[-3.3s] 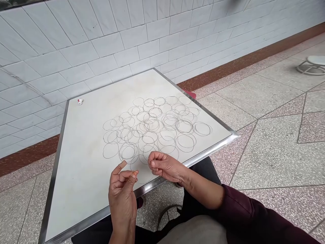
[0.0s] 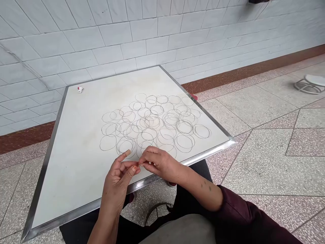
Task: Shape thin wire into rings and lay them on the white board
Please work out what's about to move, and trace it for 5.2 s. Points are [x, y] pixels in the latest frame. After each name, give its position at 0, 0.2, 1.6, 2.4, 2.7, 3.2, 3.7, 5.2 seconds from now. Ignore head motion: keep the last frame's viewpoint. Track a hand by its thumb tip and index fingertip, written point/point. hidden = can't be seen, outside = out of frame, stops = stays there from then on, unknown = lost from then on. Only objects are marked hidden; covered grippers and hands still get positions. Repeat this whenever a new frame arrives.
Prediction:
left hand: [137, 165]/[130, 152] [135, 166]/[128, 153] [137, 163]/[128, 152] [137, 172]/[128, 159] [138, 173]/[128, 158] [136, 169]/[126, 158] [138, 169]/[128, 158] [132, 161]/[121, 154]
right hand: [142, 165]/[138, 167] [143, 164]/[139, 165] [141, 162]/[138, 169] [151, 151]/[147, 153] [151, 151]/[147, 154] [150, 152]/[147, 154] [152, 151]/[149, 150] [146, 156]/[142, 158]

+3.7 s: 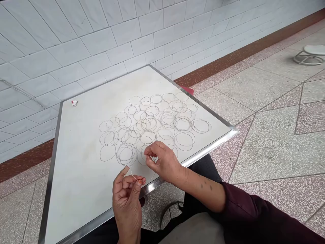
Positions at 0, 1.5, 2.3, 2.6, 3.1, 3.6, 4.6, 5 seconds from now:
thin silver wire piece: [137, 173] [136, 171] [133, 170] [133, 170] [133, 170] [133, 170] [131, 168] [135, 168]
left hand: [137, 179]/[126, 168] [130, 172]/[119, 165] [130, 170]/[119, 164] [130, 171]/[118, 164] [130, 169]/[119, 165] [129, 169]/[118, 164] [129, 169]/[121, 162] [139, 174]/[123, 160]
right hand: [150, 156]/[146, 156] [144, 163]/[140, 166] [136, 171]/[135, 174] [136, 173]/[134, 175] [136, 174]/[135, 175] [136, 174]/[134, 169] [139, 172]/[132, 176] [136, 173]/[133, 175]

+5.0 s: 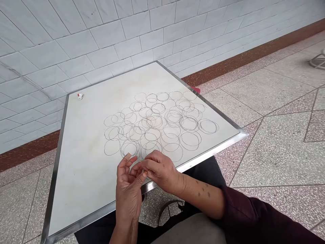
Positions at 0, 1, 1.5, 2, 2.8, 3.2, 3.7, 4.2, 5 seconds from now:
thin silver wire piece: [141, 164] [140, 164] [139, 166] [139, 166] [139, 169] [138, 170] [137, 169] [135, 168] [133, 171]
left hand: [145, 170]/[128, 155] [139, 167]/[128, 158] [137, 169]/[129, 162] [137, 170]/[128, 162] [137, 172]/[128, 164] [139, 173]/[131, 163] [139, 173]/[131, 163] [140, 174]/[132, 166] [137, 175]/[130, 167]
right hand: [142, 169]/[139, 170] [144, 166]/[141, 169] [141, 169]/[138, 170] [141, 169]/[142, 165] [138, 175]/[137, 166] [139, 178]/[137, 169] [138, 176]/[137, 168] [138, 176]/[136, 170] [138, 171]/[133, 172]

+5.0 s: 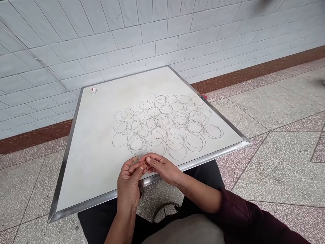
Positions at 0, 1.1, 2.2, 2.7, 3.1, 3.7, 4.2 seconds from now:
thin silver wire piece: [140, 160] [137, 163] [136, 162] [132, 162] [133, 168] [128, 166] [122, 166]
left hand: [144, 164]/[137, 158] [140, 164]/[133, 158] [141, 164]/[132, 157] [136, 164]/[129, 157] [139, 171]/[134, 161] [132, 172]/[127, 164] [126, 173]/[119, 164]
right hand: [146, 160]/[141, 162] [143, 167]/[142, 168] [144, 169]/[143, 174] [139, 170]/[137, 170] [135, 164]/[132, 164] [134, 166]/[133, 164] [130, 175]/[133, 180]

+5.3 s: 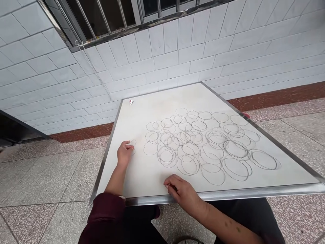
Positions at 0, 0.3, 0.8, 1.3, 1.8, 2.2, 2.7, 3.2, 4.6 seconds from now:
left hand: [132, 144]/[130, 142] [131, 143]/[129, 141] [130, 145]/[132, 139] [123, 145]/[123, 138] [127, 153]/[123, 147] [131, 150]/[125, 142] [131, 150]/[128, 142] [131, 150]/[128, 143] [129, 143]/[127, 140]
right hand: [170, 186]/[165, 187] [169, 185]/[166, 187] [169, 186]/[165, 188] [168, 187]/[165, 189] [168, 186]/[165, 190] [140, 148]/[136, 149] [134, 144]/[132, 145] [133, 144]/[132, 146] [136, 143]/[132, 146]

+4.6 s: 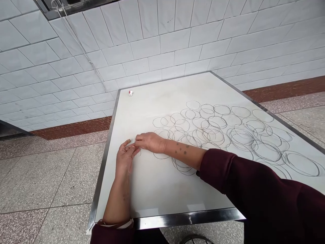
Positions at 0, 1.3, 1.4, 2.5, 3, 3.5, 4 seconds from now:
right hand: [142, 144]/[137, 147] [135, 144]/[137, 144] [134, 145]/[136, 146] [134, 147]/[135, 147] [135, 145]/[136, 146] [134, 146]/[137, 146] [134, 139]/[135, 145]

